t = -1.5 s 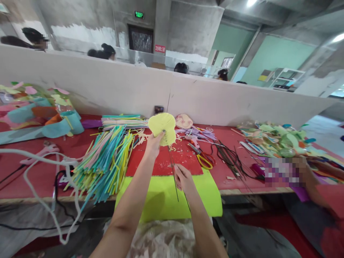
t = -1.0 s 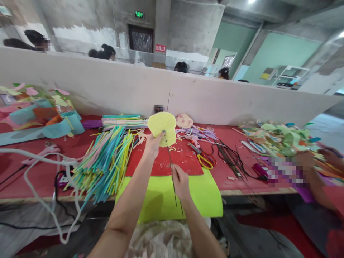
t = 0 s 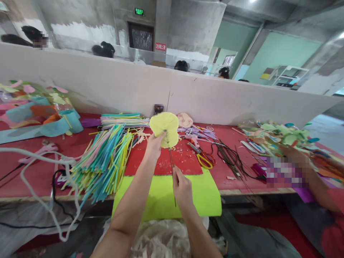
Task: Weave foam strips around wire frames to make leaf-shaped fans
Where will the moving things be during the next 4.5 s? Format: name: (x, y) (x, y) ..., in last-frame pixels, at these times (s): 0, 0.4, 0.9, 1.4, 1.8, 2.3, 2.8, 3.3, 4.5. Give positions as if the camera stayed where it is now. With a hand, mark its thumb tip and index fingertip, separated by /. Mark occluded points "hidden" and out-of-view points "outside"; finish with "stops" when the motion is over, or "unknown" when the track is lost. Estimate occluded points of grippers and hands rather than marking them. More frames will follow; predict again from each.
thin dark wire rod: (176, 181) (178, 193) (176, 195) (174, 193) (177, 193) (179, 185) (178, 172) (180, 182) (199, 188)
left hand: (168, 131)/(165, 129) (168, 134)/(165, 131) (165, 135)/(162, 132) (165, 136)/(162, 134) (168, 138)/(165, 136) (164, 133)/(163, 131) (162, 135)/(163, 132) (164, 135)/(162, 132) (167, 138)/(165, 135)
right hand: (174, 174)/(171, 167) (172, 173)/(167, 177) (171, 170)/(168, 175) (171, 174)/(168, 172) (174, 174)/(170, 174) (174, 164)/(167, 165) (175, 162)/(173, 157) (173, 163)/(170, 158) (181, 165)/(176, 159)

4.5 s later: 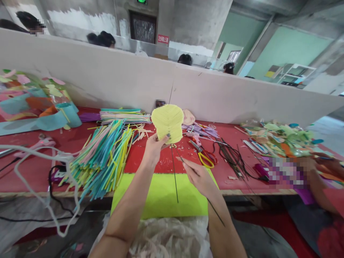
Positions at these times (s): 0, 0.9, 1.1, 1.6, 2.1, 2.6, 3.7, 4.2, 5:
yellow and cream woven leaf fan: (168, 123) (167, 117) (171, 116) (160, 126) (159, 118) (154, 114) (166, 123) (165, 124) (163, 124)
thin dark wire rod: (203, 191) (189, 185) (186, 170) (188, 167) (201, 175) (199, 164) (181, 178) (186, 187) (183, 186)
left hand: (170, 137)/(168, 133) (171, 131)/(170, 128) (160, 128)/(170, 125) (167, 131)/(165, 125) (166, 125)/(165, 121) (163, 120)/(162, 117) (173, 129)/(172, 124) (171, 130)/(169, 125) (170, 132)/(169, 126)
right hand: (185, 165)/(179, 158) (181, 161)/(177, 154) (182, 159)/(182, 150) (175, 162)/(173, 155) (189, 168)/(184, 164) (194, 158)/(191, 152) (177, 169)/(180, 177) (178, 168)/(177, 175) (176, 167)/(175, 174)

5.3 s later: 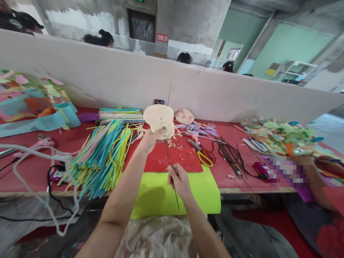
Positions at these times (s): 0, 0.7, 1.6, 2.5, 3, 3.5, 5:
yellow and cream woven leaf fan: (160, 120) (155, 123) (155, 123) (162, 125) (161, 128) (155, 129) (149, 130)
thin dark wire rod: (175, 177) (174, 180) (173, 174) (196, 174) (182, 149) (176, 149) (175, 161)
left hand: (167, 131)/(165, 123) (161, 131)/(160, 124) (163, 130)/(161, 124) (142, 121)/(158, 121) (162, 132)/(158, 125) (154, 130)/(149, 124) (148, 129)/(143, 127)
right hand: (170, 167)/(170, 174) (169, 166)/(168, 172) (171, 167)/(169, 170) (187, 164)/(185, 156) (171, 139)/(170, 138) (165, 141)/(165, 137) (171, 153)/(171, 158)

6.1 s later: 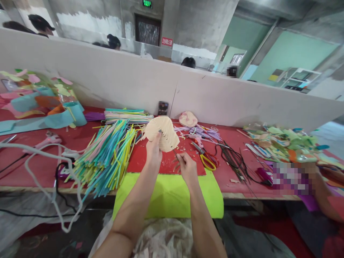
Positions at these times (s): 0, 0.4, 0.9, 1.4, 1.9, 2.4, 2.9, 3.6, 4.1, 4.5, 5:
yellow and cream woven leaf fan: (162, 133) (162, 133) (162, 134) (164, 133) (165, 134) (164, 132) (165, 132) (165, 131) (165, 130) (166, 130) (169, 130)
thin dark wire rod: (183, 166) (177, 169) (179, 182) (178, 175) (181, 189) (179, 183) (181, 183) (181, 185) (181, 175) (182, 185) (183, 174)
left hand: (161, 132)/(158, 130) (161, 131)/(158, 130) (162, 132)/(158, 131) (164, 133)/(160, 130) (165, 132)/(162, 130) (165, 130)/(161, 127) (165, 130)/(161, 127) (164, 129)/(161, 126) (164, 128)/(161, 125) (167, 130)/(163, 126) (152, 125)/(164, 126)
right hand: (180, 155)/(177, 159) (176, 159)/(172, 160) (174, 158)/(172, 165) (176, 159)/(172, 162) (174, 158)/(172, 163) (175, 157)/(173, 164) (177, 156)/(174, 163) (177, 157)/(174, 162) (176, 157)/(172, 159) (177, 156)/(174, 163) (179, 156)/(177, 156)

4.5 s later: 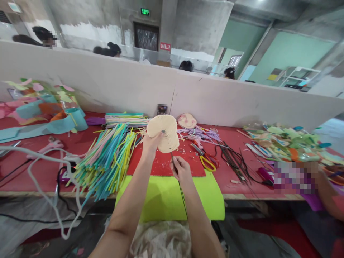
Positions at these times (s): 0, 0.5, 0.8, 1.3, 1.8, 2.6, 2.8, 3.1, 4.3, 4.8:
yellow and cream woven leaf fan: (163, 133) (166, 132) (179, 128) (173, 129) (165, 127) (159, 124) (159, 125) (160, 124) (178, 129) (178, 130)
thin dark wire rod: (180, 186) (181, 175) (183, 186) (180, 184) (180, 171) (177, 166) (177, 168) (176, 169) (177, 178) (177, 179)
left hand: (165, 132)/(160, 128) (150, 128)/(162, 129) (167, 135)/(173, 134) (173, 138)/(172, 136) (168, 137)/(167, 133) (162, 132)/(161, 130) (162, 132)/(161, 130) (163, 133)/(161, 130) (176, 146)/(175, 142) (176, 146)/(175, 140)
right hand: (174, 158)/(172, 164) (176, 157)/(175, 158) (181, 157)/(178, 157) (178, 157)/(174, 158) (177, 161)/(176, 159) (176, 164)/(174, 165) (175, 165)/(172, 167) (175, 165)/(171, 169) (182, 142)/(180, 142) (182, 142)/(180, 142)

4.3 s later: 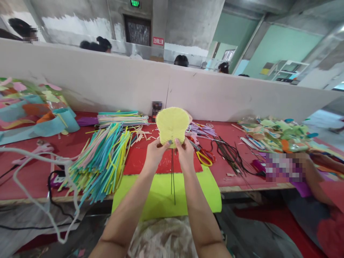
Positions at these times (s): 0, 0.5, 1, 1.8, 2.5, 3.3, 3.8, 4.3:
yellow and cream woven leaf fan: (173, 126) (173, 127) (174, 125) (174, 125) (157, 120) (159, 124) (158, 126) hidden
thin dark wire rod: (174, 176) (174, 177) (174, 180) (179, 183) (175, 165) (177, 177) stops
left hand: (171, 143)/(170, 139) (171, 143)/(170, 137) (171, 143)/(169, 137) (174, 146)/(170, 138) (162, 138)/(158, 131) (162, 136)/(162, 132) (163, 137)/(161, 133) unknown
right hand: (177, 139)/(175, 139) (177, 139)/(175, 140) (178, 143)/(176, 138) (177, 146)/(178, 139) (171, 163)/(173, 160) (175, 164)/(173, 166) (174, 166)/(173, 169) (177, 170)/(175, 174)

